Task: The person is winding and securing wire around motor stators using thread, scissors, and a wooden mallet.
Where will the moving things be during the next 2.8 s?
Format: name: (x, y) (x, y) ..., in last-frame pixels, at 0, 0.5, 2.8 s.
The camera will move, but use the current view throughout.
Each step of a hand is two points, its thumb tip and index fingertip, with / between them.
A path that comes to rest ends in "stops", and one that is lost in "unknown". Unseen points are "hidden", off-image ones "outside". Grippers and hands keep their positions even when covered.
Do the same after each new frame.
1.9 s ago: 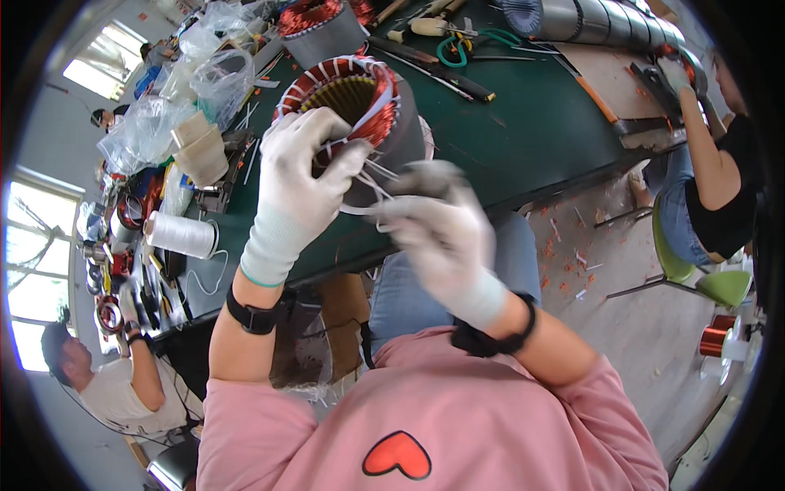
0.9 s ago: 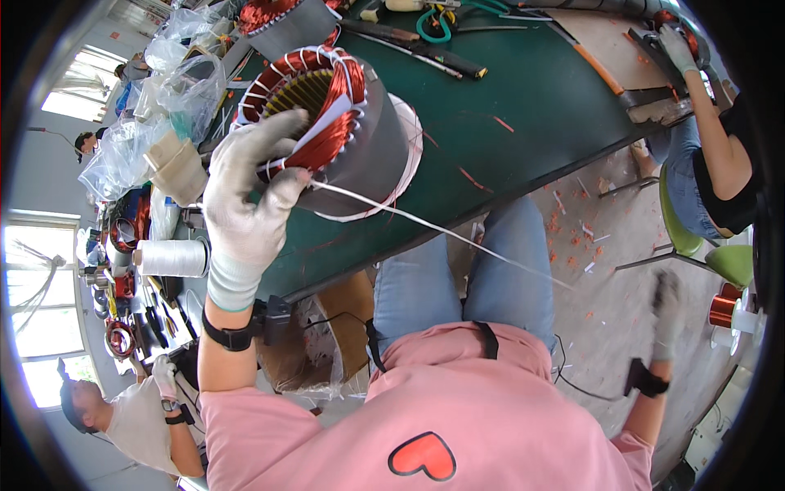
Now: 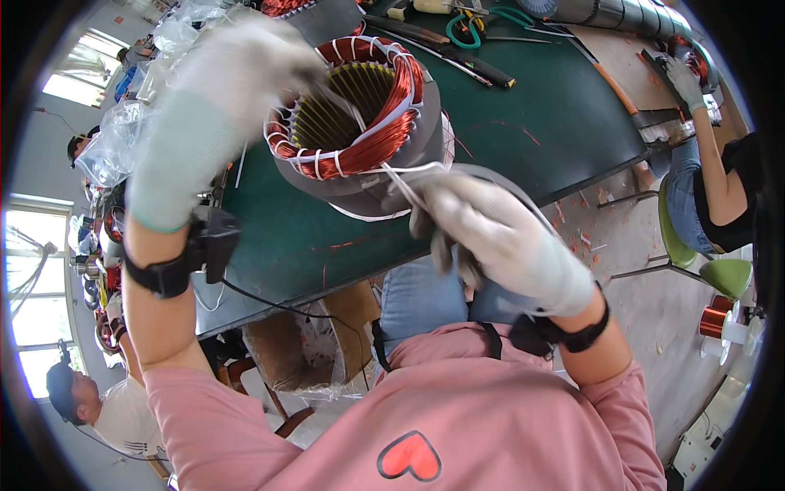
stator with white-laced copper windings: (358, 125) (358, 125) (376, 130)
white lacing thread: (407, 184) (502, 193) (441, 219)
left hand: (288, 89)/(307, 68) (349, 157)/(377, 132) (365, 164)/(325, 148)
right hand: (438, 208)/(410, 204) (633, 271)/(624, 259) (672, 291)/(675, 272)

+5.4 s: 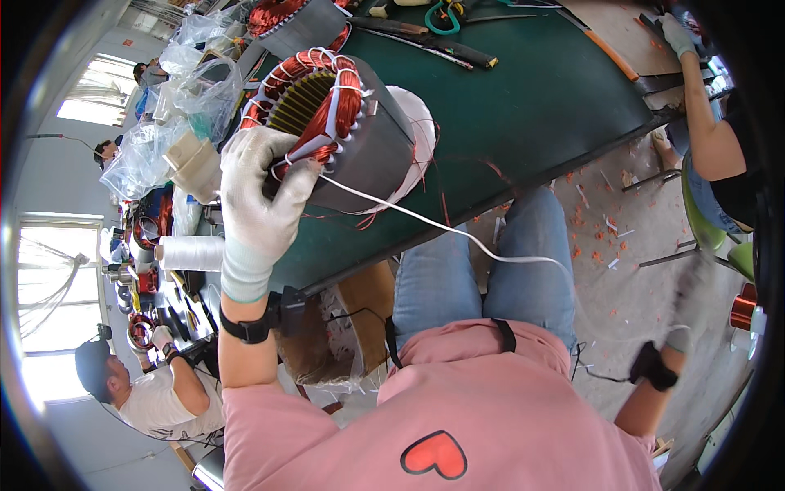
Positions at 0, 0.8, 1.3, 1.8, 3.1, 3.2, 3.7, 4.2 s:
white lacing thread: (472, 239) (361, 186) (347, 189) (378, 214) (348, 217) (348, 190) (378, 195) (441, 207)
left hand: (307, 172)/(288, 164) (258, 110)/(270, 91) (285, 150)/(306, 131) (414, 315)/(444, 293) (316, 160)/(304, 153) (312, 167)/(302, 163) (318, 151)/(303, 146) (306, 168)/(288, 150)
right hand: (692, 286)/(702, 262) (369, 194)/(326, 180) (379, 262)/(363, 232) (649, 184)/(631, 168) (405, 166)/(392, 202) (368, 211)/(365, 233) (466, 248)/(458, 212) (612, 233)/(598, 201)

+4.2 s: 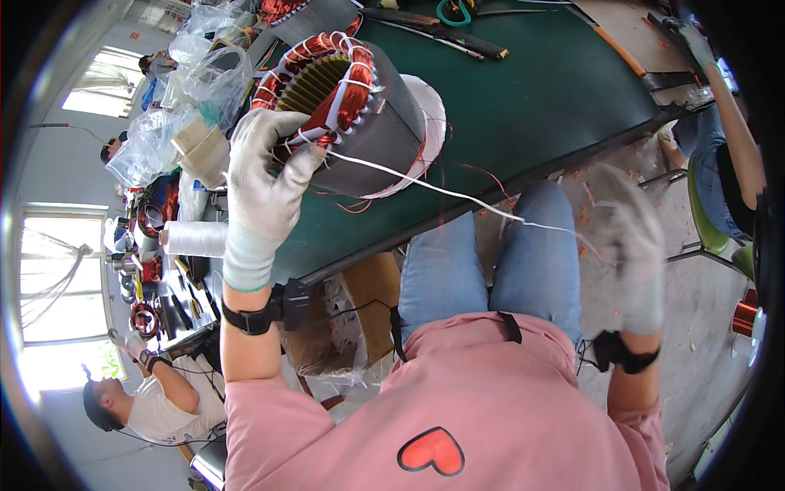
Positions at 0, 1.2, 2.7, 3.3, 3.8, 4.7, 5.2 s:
stator with white-laced copper windings: (341, 113) (312, 111) (329, 107) (327, 99) (316, 108) (316, 108) (323, 104)
white lacing thread: (454, 194) (389, 199) (487, 203) (351, 154) (338, 126) (363, 136) (355, 169)
left hand: (319, 143)/(300, 126) (419, 318)/(449, 289) (306, 131)/(299, 120) (314, 136)/(307, 117) (156, 78)/(178, 57) (357, 230)/(357, 206) (334, 154)/(315, 105)
right hand: (626, 226)/(613, 193) (701, 166)/(674, 156) (728, 290)/(739, 265) (383, 164)/(355, 186) (422, 113)/(385, 123) (378, 155)/(373, 196) (361, 227)/(362, 225)

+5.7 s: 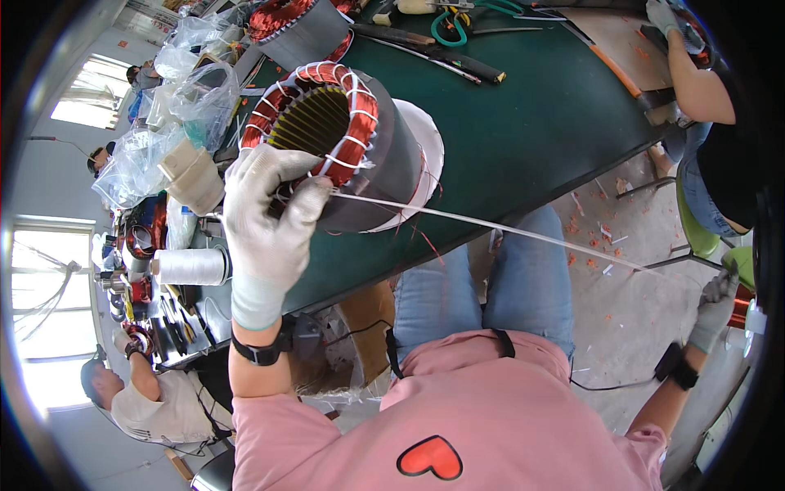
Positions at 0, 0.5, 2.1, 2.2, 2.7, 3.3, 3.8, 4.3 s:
stator with white-laced copper windings: (331, 147) (325, 141) (302, 128) (302, 129) (330, 144) (323, 139) stops
white lacing thread: (503, 228) (405, 231) (389, 230) (391, 231) (362, 216) (378, 282) (350, 245) (524, 221)
left hand: (318, 182)/(304, 177) (340, 186)/(318, 169) (315, 190)/(320, 165) (316, 191)/(321, 163) (352, 287)/(341, 187) (365, 302)/(364, 290) (393, 313)/(395, 295) (395, 216)/(413, 182)
right hand: (719, 280)/(721, 261) (437, 136)/(414, 113) (371, 195)/(327, 176) (368, 195)/(329, 180) (311, 414)/(293, 404) (446, 127)/(437, 120) (417, 216)/(376, 188) (718, 250)/(716, 235)

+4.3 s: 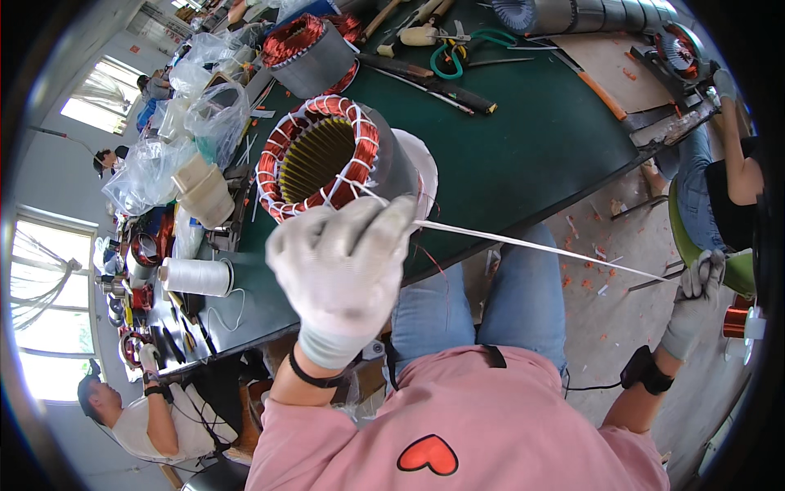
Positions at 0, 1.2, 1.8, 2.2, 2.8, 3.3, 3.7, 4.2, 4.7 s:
white lacing thread: (515, 242) (384, 221) (402, 207) (463, 207) (397, 264) (392, 267) (379, 278) (385, 297) (275, 304)
green-handled scissors: (461, 48) (461, 48) (461, 48) (461, 48) (461, 48) (475, 59) (483, 108) (412, 235) (551, 117)
left hand: (393, 234)/(408, 203) (361, 197)/(349, 170) (374, 199)/(355, 164) (344, 223)/(322, 186) (282, 274)/(297, 253) (317, 270)/(312, 253) (335, 243)/(321, 237) (343, 249)/(328, 242) (166, 272)/(155, 259)
right hand: (712, 266)/(710, 251) (420, 178)/(408, 228) (430, 262)/(405, 265) (549, 237)/(525, 223) (479, 63)/(487, 44) (479, 67)/(479, 46) (487, 131)/(460, 85) (402, 294)/(398, 231) (528, 146)/(531, 108)

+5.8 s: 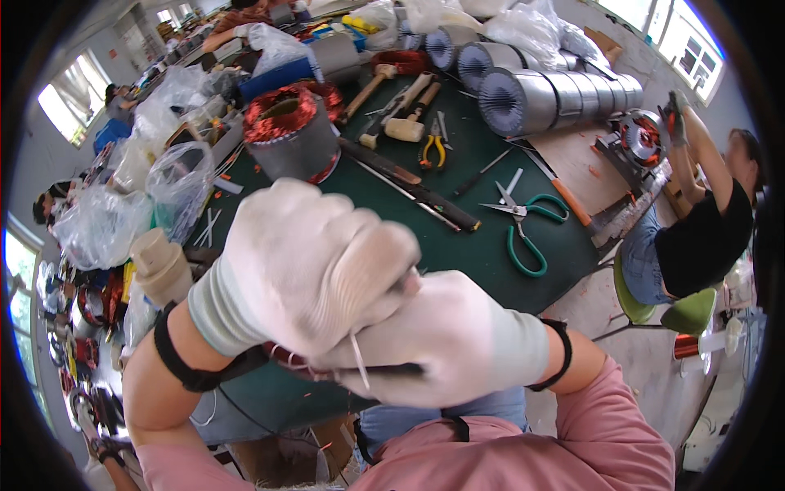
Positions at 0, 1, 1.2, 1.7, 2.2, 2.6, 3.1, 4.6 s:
white lacing thread: (359, 358) (233, 205) stops
left hand: (392, 285)/(384, 258) (233, 144)/(216, 121) (285, 130)/(281, 117) (299, 121)/(283, 116) (284, 137)/(274, 131) (310, 120)/(293, 110) (273, 268)/(259, 244) (216, 200)/(210, 200)
right hand: (362, 374)/(339, 367) (453, 295)/(443, 287) (452, 292)/(441, 285) (453, 294)/(444, 285) (454, 302)/(445, 291) (459, 287)/(447, 282) (461, 285)/(450, 280) (464, 273)/(453, 270)

